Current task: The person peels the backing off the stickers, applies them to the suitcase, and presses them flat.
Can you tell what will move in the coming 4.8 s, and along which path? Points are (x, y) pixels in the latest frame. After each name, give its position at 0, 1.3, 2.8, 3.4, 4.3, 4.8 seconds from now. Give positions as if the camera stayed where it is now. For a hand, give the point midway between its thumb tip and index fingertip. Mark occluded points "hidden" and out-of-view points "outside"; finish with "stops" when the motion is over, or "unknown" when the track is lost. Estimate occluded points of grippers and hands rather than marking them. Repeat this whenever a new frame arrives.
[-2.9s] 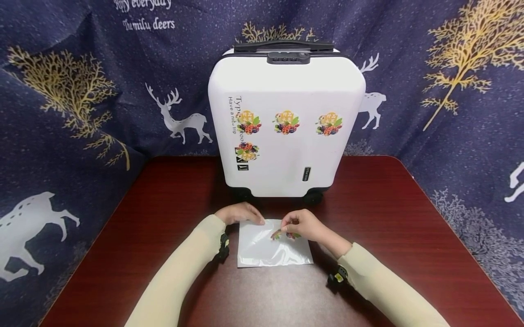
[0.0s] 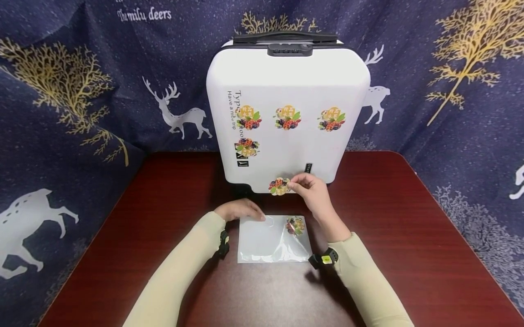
colorful fruit sticker: (280, 186) (284, 161) (284, 148) stops
right hand: (288, 184) (293, 162) (295, 149) stops

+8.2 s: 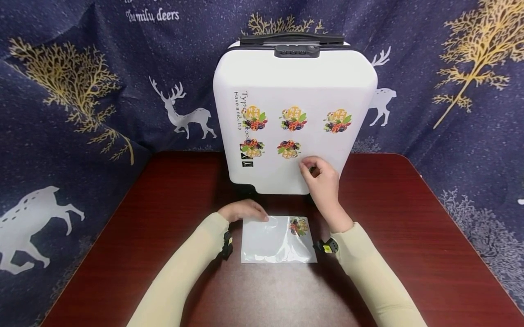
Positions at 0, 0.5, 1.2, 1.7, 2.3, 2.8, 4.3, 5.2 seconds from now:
left hand: (265, 221) (265, 221) (265, 220) (265, 221) (265, 221) (265, 221) (280, 214) (284, 220)
right hand: (301, 163) (298, 180) (298, 197) (296, 206) (295, 215) stops

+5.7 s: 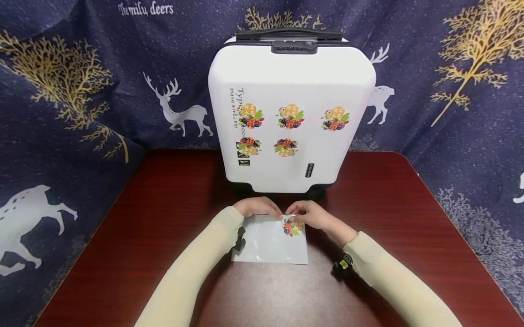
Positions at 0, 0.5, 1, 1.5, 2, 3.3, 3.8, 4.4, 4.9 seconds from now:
colorful fruit sticker: (292, 226) (292, 226) (292, 226) (292, 228) (293, 228) (296, 229) (298, 228) (301, 227) (306, 214)
right hand: (288, 218) (286, 219) (286, 218) (289, 219) (289, 221) (299, 222) (302, 222) (305, 220) (311, 208)

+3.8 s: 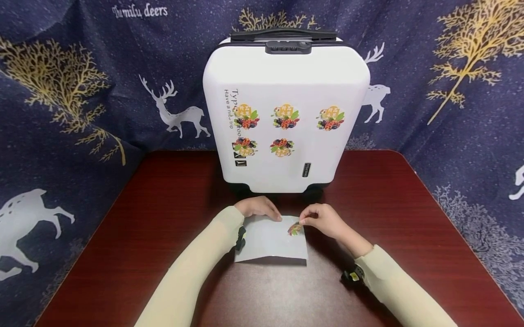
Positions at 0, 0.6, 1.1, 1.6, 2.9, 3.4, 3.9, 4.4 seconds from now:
colorful fruit sticker: (296, 228) (298, 227) (303, 214) (307, 190) (322, 154) stops
right hand: (299, 222) (303, 219) (309, 207) (316, 188) (336, 151) (336, 148) stops

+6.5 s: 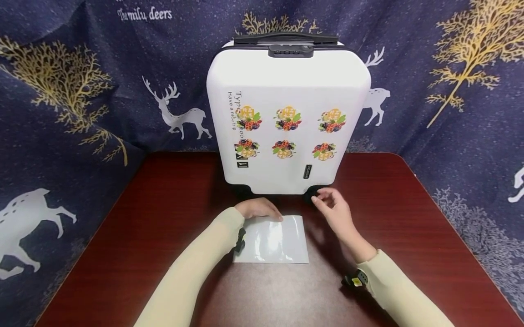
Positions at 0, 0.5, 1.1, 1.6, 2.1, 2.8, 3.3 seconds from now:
glossy white sticker backing sheet: (271, 239) (271, 239) (272, 239) (274, 233) (276, 229) stops
left hand: (280, 220) (280, 220) (277, 219) (247, 215) (241, 221) stops
right hand: (316, 196) (302, 224) (302, 227) (306, 224) stops

